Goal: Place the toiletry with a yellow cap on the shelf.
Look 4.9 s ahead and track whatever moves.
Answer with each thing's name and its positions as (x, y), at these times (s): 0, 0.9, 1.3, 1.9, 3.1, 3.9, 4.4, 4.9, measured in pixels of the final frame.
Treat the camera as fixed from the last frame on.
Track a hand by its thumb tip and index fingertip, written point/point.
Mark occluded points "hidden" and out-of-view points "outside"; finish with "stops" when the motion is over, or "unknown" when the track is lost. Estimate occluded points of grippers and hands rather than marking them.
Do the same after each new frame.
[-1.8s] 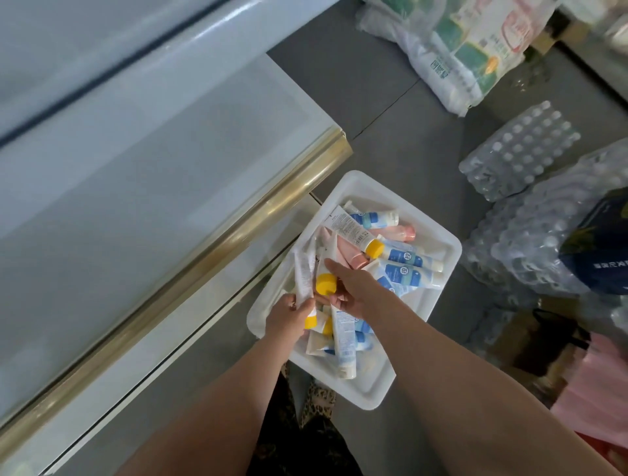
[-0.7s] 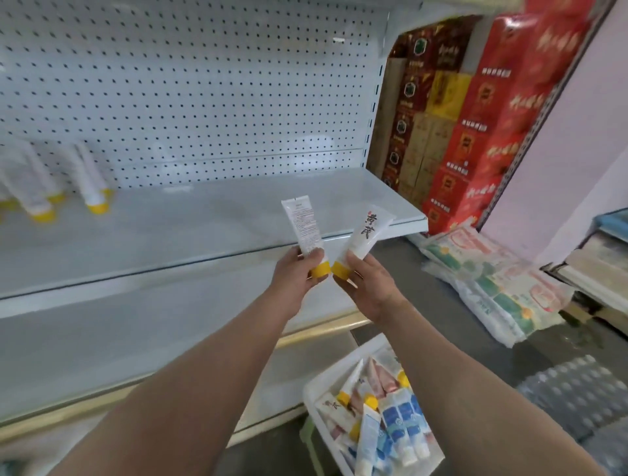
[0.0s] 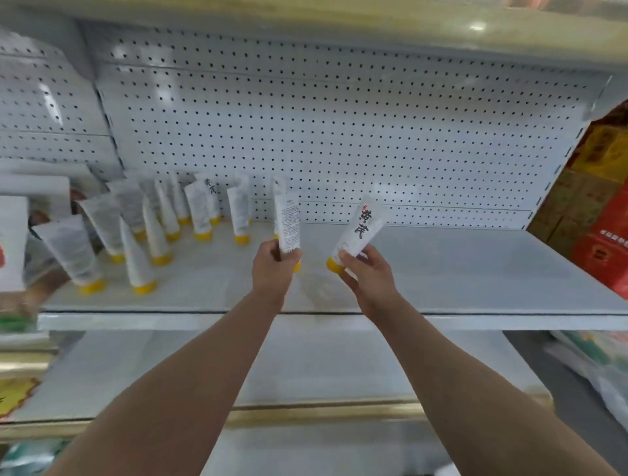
white tube with yellow cap: (287, 230) (187, 226) (186, 226) stops
white tube with yellow cap: (357, 235) (240, 229) (235, 232) (237, 230) (234, 237) stops
left hand: (298, 250)/(288, 245) (198, 247)/(188, 241) (195, 248)/(187, 241) (196, 246)/(187, 240) (218, 253)/(195, 250) (474, 295)/(476, 307) (530, 400)/(519, 415) (501, 449)/(498, 466)
right hand: (339, 256)/(344, 247) (230, 249)/(242, 239) (227, 249)/(241, 238) (228, 248)/(243, 240) (247, 250)/(269, 247) (536, 305)/(522, 312) (600, 438)/(591, 451) outside

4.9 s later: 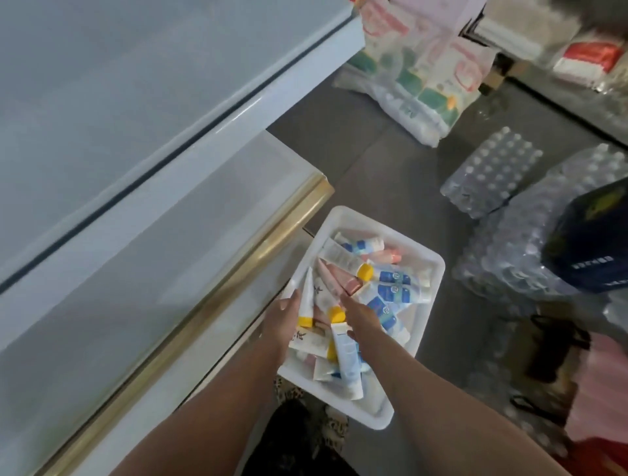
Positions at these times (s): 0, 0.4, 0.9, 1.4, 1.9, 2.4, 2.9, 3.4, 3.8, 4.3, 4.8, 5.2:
white tube with yellow cap: (307, 298) (308, 295) (311, 304) (305, 302) (279, 266) outside hidden hidden hidden hidden hidden hidden
white tube with yellow cap: (327, 299) (323, 298) (324, 301) (324, 298) (344, 252) (83, 197) outside hidden hidden hidden hidden hidden
left hand: (298, 290)/(301, 307) (308, 288)/(302, 297) (313, 295)/(313, 314) (311, 297)/(313, 319) (298, 290)/(297, 287) outside unknown
right hand: (340, 294)/(339, 312) (335, 291)/(334, 307) (318, 296)/(326, 315) (320, 299)/(321, 319) (335, 281)/(327, 283) (41, 347)/(37, 295) outside unknown

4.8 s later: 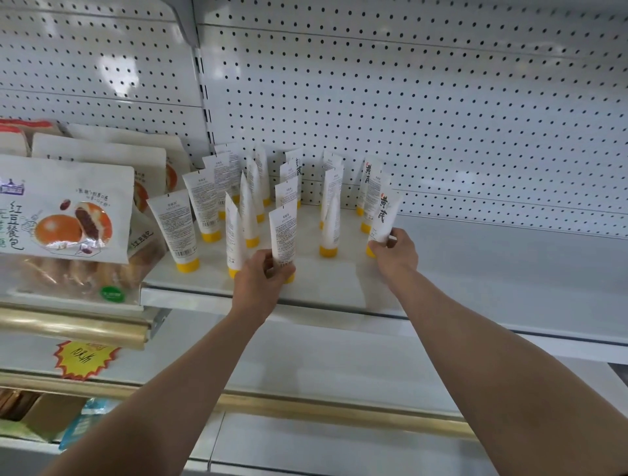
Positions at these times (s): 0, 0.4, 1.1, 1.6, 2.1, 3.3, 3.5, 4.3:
left hand: (291, 265)/(280, 256) (289, 267)/(279, 256) (289, 267)/(280, 258) (289, 268)/(280, 258) (289, 267)/(279, 258) (303, 287)/(264, 267) (407, 295)/(374, 276) outside
right hand: (374, 242)/(386, 229) (373, 241)/(384, 235) (373, 240)/(384, 235) (371, 241)/(383, 235) (371, 244)/(383, 238) (399, 256)/(415, 252) (468, 268)/(467, 268) outside

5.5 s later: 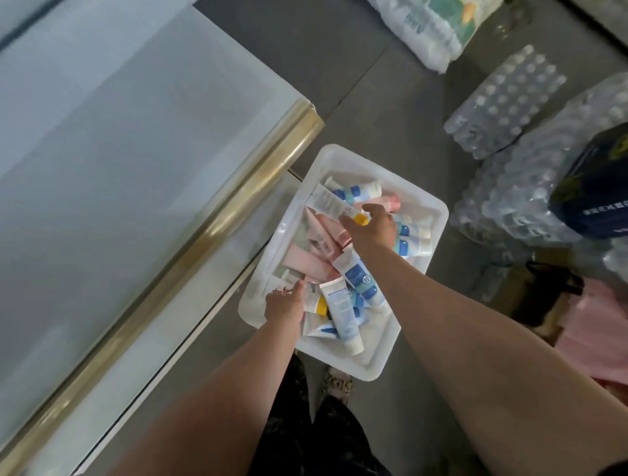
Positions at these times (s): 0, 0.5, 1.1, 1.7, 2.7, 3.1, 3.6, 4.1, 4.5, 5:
white tube with yellow cap: (297, 296) (292, 297) (311, 299) (279, 316) hidden hidden hidden hidden hidden hidden
white tube with yellow cap: (337, 206) (333, 206) (344, 222) (378, 203) hidden hidden hidden hidden hidden hidden
left hand: (303, 276)/(292, 299) (307, 277)/(280, 303) (328, 295)/(315, 304) (282, 314)/(274, 276) unknown
right hand: (342, 214)/(363, 206) (339, 215)/(357, 207) (353, 233)/(365, 240) (364, 264)/(370, 237) unknown

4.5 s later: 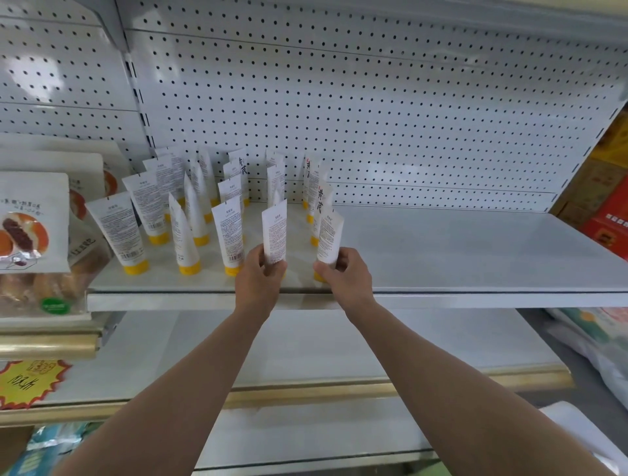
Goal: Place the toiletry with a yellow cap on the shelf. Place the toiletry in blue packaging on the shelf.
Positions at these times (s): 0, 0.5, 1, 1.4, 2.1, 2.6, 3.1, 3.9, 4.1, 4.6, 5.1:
blue and white tube: outside outside outside outside outside outside outside (607, 367) (603, 326) (496, 244) (390, 208)
blue and white tube: outside outside outside outside outside outside outside outside outside (558, 255) (420, 216)
left hand: (283, 262)/(273, 249) (315, 284)/(294, 278) (521, 338)/(506, 341) (598, 434)/(573, 434) outside outside outside outside/(613, 384) outside/(606, 340) (513, 274)/(496, 264) (397, 226)/(384, 223)
right hand: (316, 263)/(333, 252) (368, 276)/(378, 264) (555, 341)/(549, 344) outside outside outside outside outside outside (548, 276)/(538, 273) (413, 229)/(419, 228)

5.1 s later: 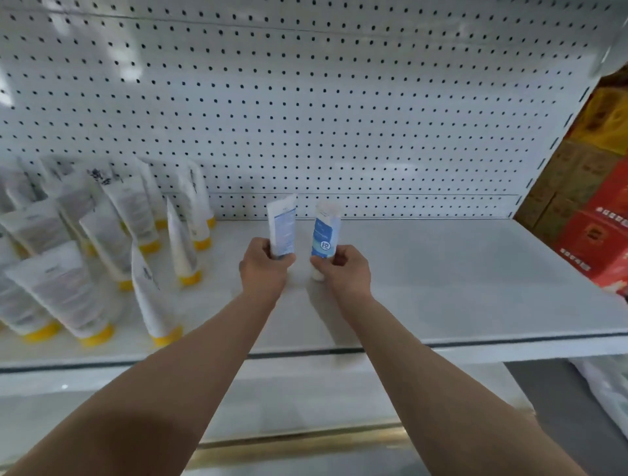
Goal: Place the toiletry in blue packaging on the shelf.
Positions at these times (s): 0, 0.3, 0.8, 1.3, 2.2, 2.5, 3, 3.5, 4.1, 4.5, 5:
blue and white tube: (283, 231) (260, 210) (248, 191) (248, 189) (250, 190) (249, 190) (249, 189) (246, 192) (246, 192) (246, 192) hidden
blue and white tube: (324, 238) (300, 217) (293, 194) (292, 189) (292, 189) (292, 189) (292, 188) (288, 193) (288, 193) (288, 193) hidden
left hand: (292, 253)/(277, 249) (272, 233)/(254, 227) (260, 213)/(246, 210) (257, 210)/(244, 205) (259, 209)/(246, 204) (260, 210)/(248, 207) (263, 207)/(232, 205) (286, 204)/(270, 216) (383, 266)/(378, 277) (470, 371)/(456, 376) outside
right hand: (313, 257)/(325, 254) (290, 238)/(305, 236) (287, 218)/(298, 215) (285, 209)/(295, 202) (286, 210)/(295, 204) (286, 211)/(295, 207) (286, 202)/(302, 199) (322, 202)/(322, 210) (436, 276)/(434, 285) (549, 400)/(548, 417) outside

